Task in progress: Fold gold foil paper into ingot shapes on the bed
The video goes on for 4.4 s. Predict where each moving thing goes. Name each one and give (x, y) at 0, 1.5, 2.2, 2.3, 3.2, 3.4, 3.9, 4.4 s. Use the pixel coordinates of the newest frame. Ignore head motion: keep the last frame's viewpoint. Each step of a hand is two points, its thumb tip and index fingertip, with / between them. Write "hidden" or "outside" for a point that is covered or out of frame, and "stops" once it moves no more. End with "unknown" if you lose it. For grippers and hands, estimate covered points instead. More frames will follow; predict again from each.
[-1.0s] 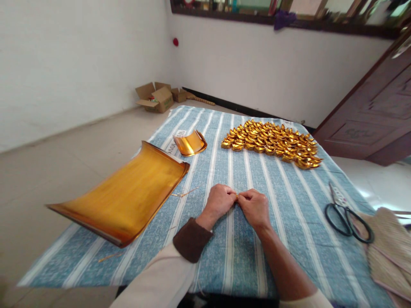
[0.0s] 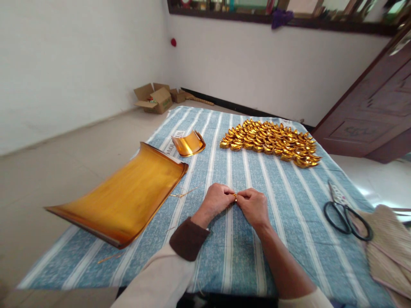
folded gold foil ingot: (236, 198) (235, 196) (236, 193) (236, 192) (245, 159) (246, 149) stops
left hand: (234, 198)/(237, 200) (230, 201)/(237, 195) (234, 197)/(238, 192) (234, 197)/(238, 193) (232, 193)/(233, 190) stops
right hand: (238, 195)/(234, 198) (236, 200)/(234, 196) (240, 194)/(240, 191) (240, 194)/(239, 190) (249, 165)/(246, 166) (251, 155)/(246, 156) (253, 152)/(247, 151) (254, 153)/(250, 150)

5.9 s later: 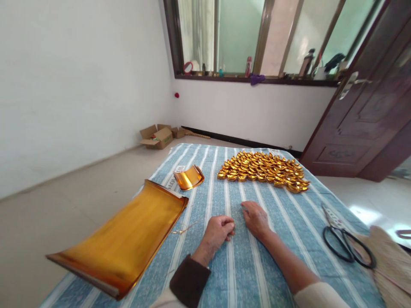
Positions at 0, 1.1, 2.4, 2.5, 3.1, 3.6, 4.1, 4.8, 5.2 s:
small gold foil sheet with white back: (189, 179) (189, 179) (189, 180) (189, 181) (208, 203) (208, 201) (236, 196) (242, 215) (246, 223)
left hand: (235, 226)/(236, 224) (190, 245)/(193, 247) unknown
right hand: (246, 210)/(240, 205) (246, 211)/(242, 207) (246, 210)/(242, 206) (246, 210)/(242, 206) (246, 210)/(243, 207) (246, 209)/(243, 206) (252, 201)/(244, 202) (252, 216)/(251, 205) (254, 218)/(249, 207)

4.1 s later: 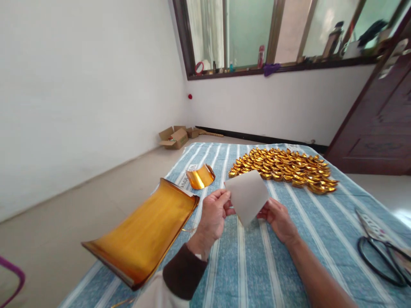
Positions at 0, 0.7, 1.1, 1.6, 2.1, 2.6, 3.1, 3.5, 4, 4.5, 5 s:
small gold foil sheet with white back: (247, 196) (255, 215) (259, 224) (257, 222) (253, 219) (253, 214) (251, 214) stops
left hand: (231, 193)/(234, 196) (235, 228)/(237, 234) (250, 250)/(256, 231) (255, 239)/(253, 235) (255, 234)/(251, 240) (250, 232)/(256, 227) (269, 258)/(267, 236) (269, 260)/(265, 232) (266, 258)/(265, 230) stops
right hand: (265, 201)/(257, 201) (266, 217)/(265, 205) (268, 220)/(263, 207) (275, 221)/(271, 207) (268, 242)/(261, 238) (265, 226)/(261, 229) (265, 221)/(264, 217) (268, 220)/(265, 215) (269, 220)/(266, 220) stops

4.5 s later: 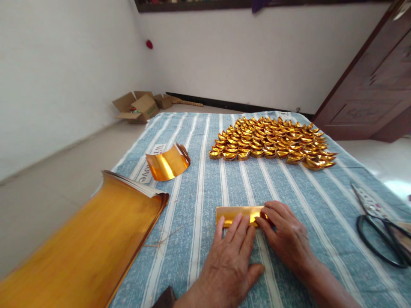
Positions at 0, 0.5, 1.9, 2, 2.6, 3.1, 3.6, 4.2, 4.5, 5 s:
small gold foil sheet with white back: (240, 215) (241, 215) (243, 215) (244, 215) (246, 215) (243, 215) (242, 216) (240, 217) (246, 218) (249, 214)
left hand: (258, 265)/(256, 228) (258, 263)/(256, 227) (259, 261)/(254, 227) (259, 261)/(254, 228) (259, 260)/(255, 229) (258, 261)/(254, 226) (240, 251)/(242, 227) (216, 243)/(216, 232) (231, 238)/(237, 228) (242, 226)/(243, 222)
right hand: (262, 215)/(259, 215) (262, 215)/(259, 215) (260, 219)/(259, 215) (262, 219)/(261, 213) (283, 216)/(275, 210) (259, 218)/(251, 222) (257, 218)/(252, 223) (256, 219)/(253, 225) (256, 219)/(253, 226) (253, 222)/(253, 225)

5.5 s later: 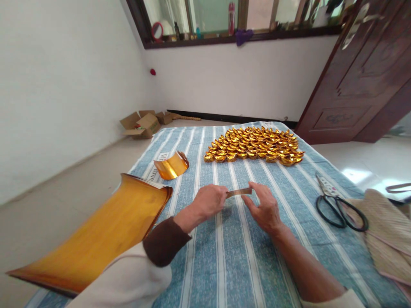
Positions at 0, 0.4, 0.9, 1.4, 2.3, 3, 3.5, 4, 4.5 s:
small gold foil sheet with white back: (237, 192) (223, 192) (226, 195) (225, 200) (222, 214) (223, 213) (238, 208) (245, 217) (254, 235)
left hand: (225, 197)/(226, 204) (223, 192)/(223, 196) (225, 196)/(226, 199) (220, 193)/(220, 193) (215, 193)/(214, 192) (214, 199)/(217, 199) (228, 226)/(238, 224) (242, 248)/(254, 250) (235, 210)/(233, 201)
right hand: (245, 195)/(247, 187) (239, 200)/(239, 191) (235, 213)/(233, 195) (235, 217)/(231, 200) (235, 231)/(227, 214) (235, 222)/(230, 224) (251, 197)/(246, 197) (251, 195)/(250, 192) (247, 206)/(244, 205)

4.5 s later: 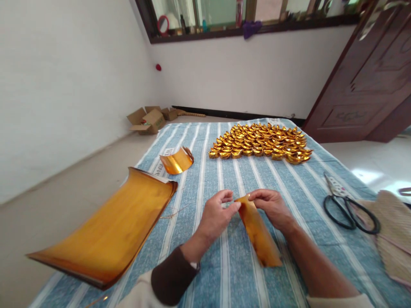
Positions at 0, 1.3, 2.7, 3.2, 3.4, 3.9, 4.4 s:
small gold foil sheet with white back: (258, 231) (250, 198) (254, 200) stops
left hand: (239, 206)/(237, 197) (237, 206)/(232, 207) (234, 205)/(235, 205) (234, 205)/(234, 206) (236, 217)/(240, 215) (241, 225)/(244, 214) (242, 226)/(245, 213)
right hand: (251, 202)/(248, 201) (237, 212)/(238, 218) (244, 204)/(247, 214) (244, 203)/(248, 213) stops

